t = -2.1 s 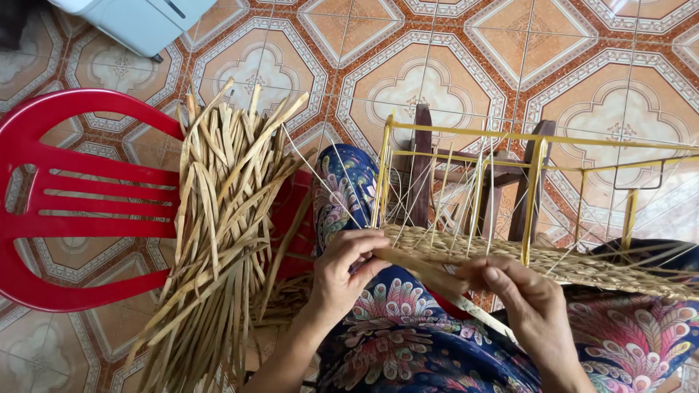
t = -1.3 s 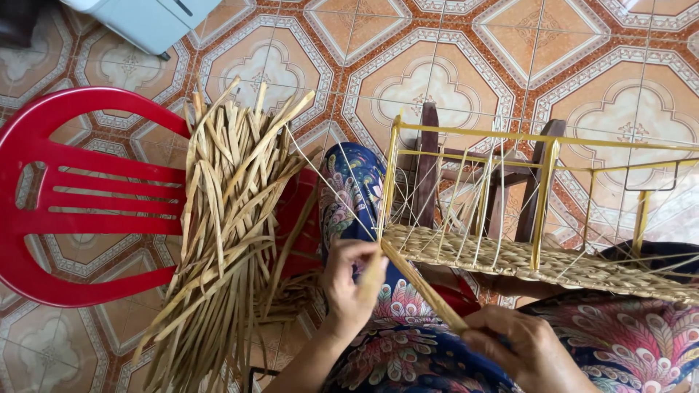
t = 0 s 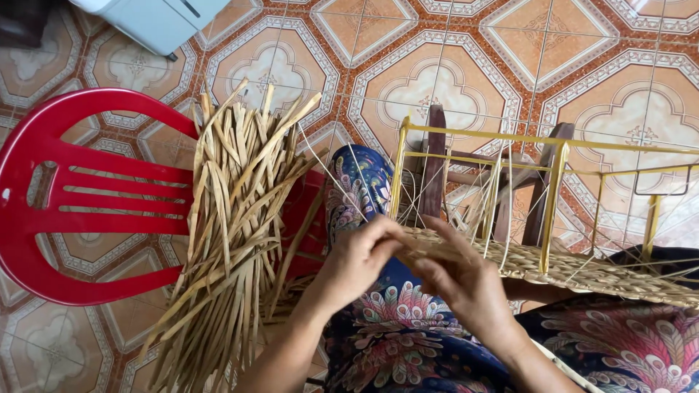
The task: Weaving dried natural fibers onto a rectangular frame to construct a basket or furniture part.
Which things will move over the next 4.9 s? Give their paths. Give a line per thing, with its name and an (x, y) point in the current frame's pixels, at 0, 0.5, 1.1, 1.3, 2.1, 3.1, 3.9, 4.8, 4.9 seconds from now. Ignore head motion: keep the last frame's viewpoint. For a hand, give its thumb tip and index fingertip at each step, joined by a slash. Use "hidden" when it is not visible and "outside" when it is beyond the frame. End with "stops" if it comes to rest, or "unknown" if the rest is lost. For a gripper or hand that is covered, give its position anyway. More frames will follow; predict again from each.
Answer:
yellow wire basket frame with woven panel: (548, 216) (546, 216) (550, 215) (548, 213) (547, 214) (548, 219) (545, 220) (529, 216) (531, 215)
long dried fiber strand: (448, 262) (431, 277) (529, 236) (489, 317) (552, 311) (449, 279) (455, 297) (450, 270) (452, 268)
short dried fiber strand: (421, 246) (437, 264) (429, 288) (430, 285) hidden hidden hidden hidden hidden
left hand: (398, 241)/(400, 242) (394, 239)/(400, 237) (412, 254)/(409, 245) (408, 251)/(405, 240) (417, 255)/(426, 247) (423, 273)/(423, 263) (440, 261)/(439, 259) (266, 179)/(262, 181) (243, 161)/(246, 164)
right hand: (425, 267)/(428, 225) (456, 312)/(450, 289) (446, 286)/(449, 285) (455, 239)/(449, 230) (434, 289)/(435, 268) (459, 292)/(461, 275) (463, 275)/(470, 253) (454, 286)/(458, 272) (458, 280)/(464, 266)

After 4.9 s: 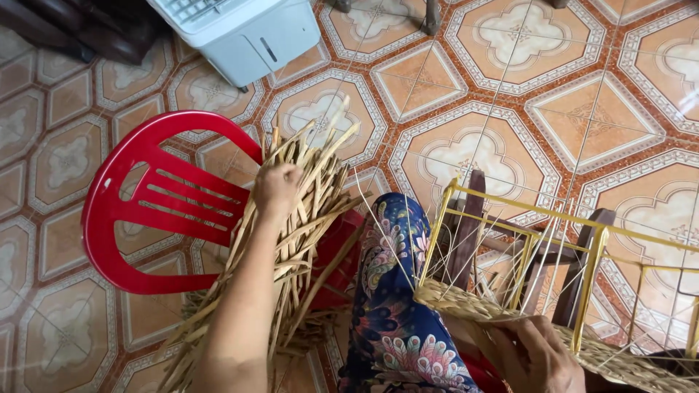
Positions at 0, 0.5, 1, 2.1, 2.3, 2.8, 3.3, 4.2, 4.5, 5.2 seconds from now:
yellow wire basket frame with woven panel: (579, 289) (586, 289) (586, 281) (586, 281) (599, 287) (614, 296) (619, 298) (616, 297) (620, 302) (632, 304)
long dried fiber strand: (491, 322) (498, 321) (516, 360) (516, 360) (519, 361) (515, 355) (495, 331) (513, 352) (511, 347) (519, 364)
long dried fiber strand: hidden (340, 170) (343, 174) outside outside outside outside (635, 312) (580, 229) outside
left hand: (299, 175)/(300, 178) (330, 185)/(322, 184) (309, 210)/(312, 210) (408, 311)/(411, 306) (462, 321)/(466, 302) (461, 326)/(467, 318) (462, 312)/(466, 312) (473, 312)/(472, 310) (476, 306)/(480, 307) (491, 319)/(499, 324)
right hand: (489, 336)/(496, 323) (489, 337)/(497, 321) (528, 306)/(530, 277) outside (535, 378)/(535, 360) (496, 325)/(501, 311) (477, 320)/(491, 314) (515, 346)/(513, 328) (502, 332)/(503, 327) (532, 366)/(516, 346)

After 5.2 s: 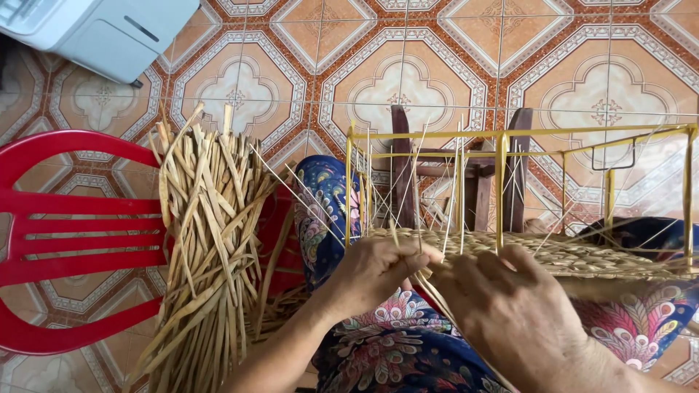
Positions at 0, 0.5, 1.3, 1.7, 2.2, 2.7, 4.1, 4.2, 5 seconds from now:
long dried fiber strand: (439, 300) (537, 283) (599, 293) (452, 352) (475, 329) (466, 299) (485, 332) (481, 330) (554, 254)
long dried fiber strand: (590, 289) (635, 304) (567, 252) (536, 328) (634, 265) (650, 289) (563, 324) (472, 225) (482, 330)
left hand: (422, 259)/(433, 260) (429, 273)/(423, 251) (430, 262)/(426, 255) (426, 272)/(431, 261) (433, 254)/(440, 251) (439, 258)/(446, 256) (443, 271)/(444, 264) (437, 262)/(435, 261) (453, 264)/(452, 259)
right hand: (473, 288)/(456, 275) (426, 297)/(437, 268) (471, 295)/(470, 271) (448, 273)/(444, 250) (471, 286)/(472, 262) (499, 296)/(469, 269) (456, 271)/(456, 245) (470, 258)/(468, 245) (497, 293)/(489, 282)

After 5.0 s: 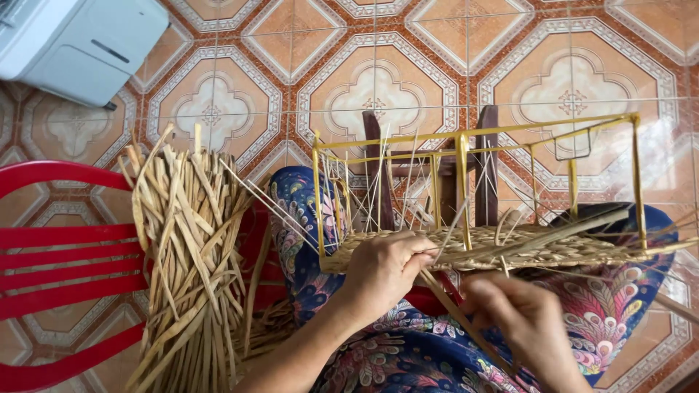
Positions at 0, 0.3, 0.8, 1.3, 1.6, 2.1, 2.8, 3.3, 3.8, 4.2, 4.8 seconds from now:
long dried fiber strand: (524, 242) (483, 225) (544, 282) (530, 283) (524, 288) (463, 286) (477, 301) (488, 302) (494, 302) (533, 233) (454, 193)
long dried fiber strand: (464, 322) (444, 298) (462, 299) (493, 331) (552, 226) (500, 142) (582, 265) (581, 324) (576, 321) (507, 327) (629, 348)
left hand: (432, 260)/(430, 255) (427, 261)/(434, 251) (408, 266)/(402, 257) (428, 249)/(429, 252) (443, 260)/(437, 253) (435, 247)/(427, 250) (452, 263)/(456, 256) (457, 259)/(460, 252) (445, 241)/(445, 241) (464, 261)/(462, 253) (454, 241)/(450, 249)
right hand: (476, 285)/(469, 275) (454, 283)/(453, 259) (483, 266)/(489, 266) (506, 354)/(507, 330) (534, 333)/(528, 297) (482, 274)/(471, 258) (494, 266)/(498, 257) (523, 300)/(522, 295) (548, 351)/(524, 342) (567, 271)/(549, 239) (478, 223)/(474, 188)

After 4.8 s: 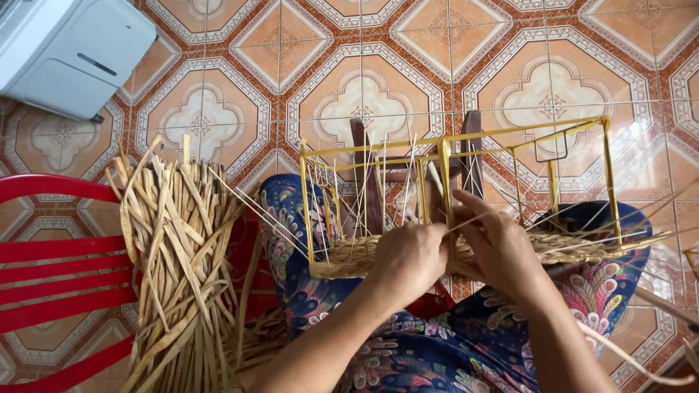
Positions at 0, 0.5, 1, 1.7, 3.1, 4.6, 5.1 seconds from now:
yellow wire basket frame with woven panel: (457, 199) (461, 200) (454, 199) (454, 198) (446, 200) stops
long dried fiber strand: (439, 196) (474, 241) (526, 279) (526, 279) (526, 272) (490, 302) (490, 309)
long dried fiber strand: (612, 349) (612, 349) (489, 287) (489, 287) (537, 313) (598, 299) (583, 291)
left hand: (441, 243)/(437, 251) (444, 280)/(442, 250) (421, 286)/(421, 272) (382, 266)/(404, 257) (459, 278)/(476, 261) (473, 259)/(478, 254) (463, 255)/(467, 252)
right hand: (463, 224)/(458, 191) (504, 229)/(511, 221) (523, 283)/(531, 277) (528, 282)/(530, 279) (603, 383)/(573, 332) (504, 269)/(512, 256) (494, 322)/(495, 296)

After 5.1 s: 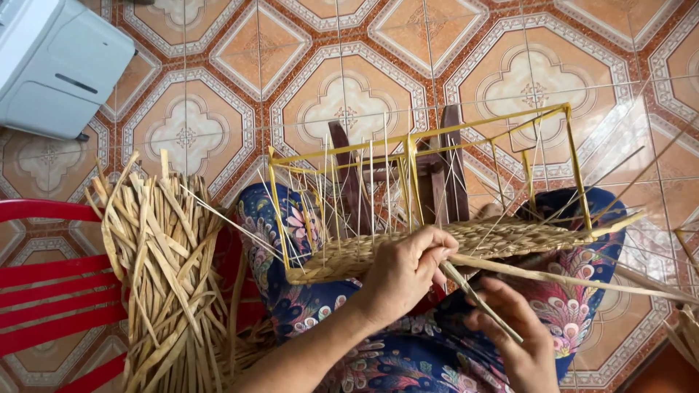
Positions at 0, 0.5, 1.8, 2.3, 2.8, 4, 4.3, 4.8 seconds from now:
yellow wire basket frame with woven panel: (426, 196) (434, 198) hidden hidden (462, 204) (427, 215) stops
long dried fiber strand: (481, 303) (468, 241) hidden hidden hidden hidden hidden hidden
long dried fiber strand: (568, 279) (608, 359) hidden hidden (527, 271) (482, 286) stops
flat dried fiber strand: hidden hidden hidden hidden (146, 226) (443, 291) (349, 330) (437, 323)
left hand: (449, 251)/(453, 248) (455, 251)/(452, 252) (193, 257)/(161, 264) (148, 247)/(157, 240) (156, 232)/(152, 236) (340, 342)/(341, 338) (293, 339)/(294, 329) (220, 233)/(215, 231)
right hand: (487, 315)/(486, 289) (489, 273)/(482, 259) unknown

